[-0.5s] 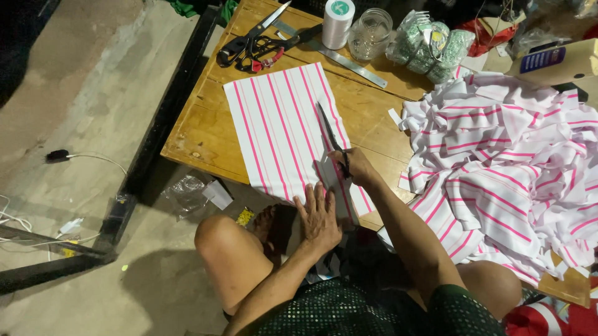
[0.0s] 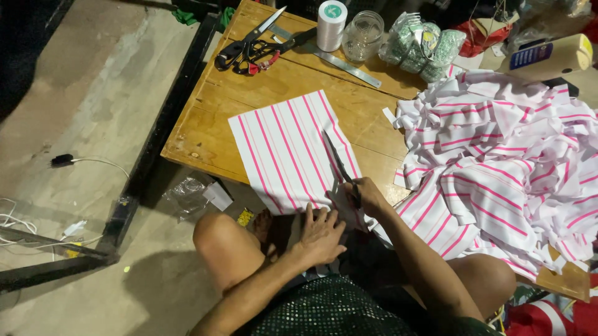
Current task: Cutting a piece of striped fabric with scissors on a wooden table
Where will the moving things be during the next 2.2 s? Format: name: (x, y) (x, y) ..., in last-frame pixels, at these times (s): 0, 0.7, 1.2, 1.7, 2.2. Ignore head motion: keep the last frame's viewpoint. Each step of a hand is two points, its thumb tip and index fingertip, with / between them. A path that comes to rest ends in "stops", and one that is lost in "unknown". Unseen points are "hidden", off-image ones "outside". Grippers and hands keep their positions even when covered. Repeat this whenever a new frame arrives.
flat pink-striped white fabric piece: (293, 154) (307, 166) stops
dark-bladed black scissors: (343, 172) (352, 190) (348, 186) (343, 175) (339, 167)
left hand: (345, 249)/(343, 223) (310, 165)/(308, 135) stops
right hand: (339, 187)/(347, 199) (348, 207)/(358, 221) (345, 201)/(355, 211) (338, 189)/(347, 198) (333, 181)/(341, 191)

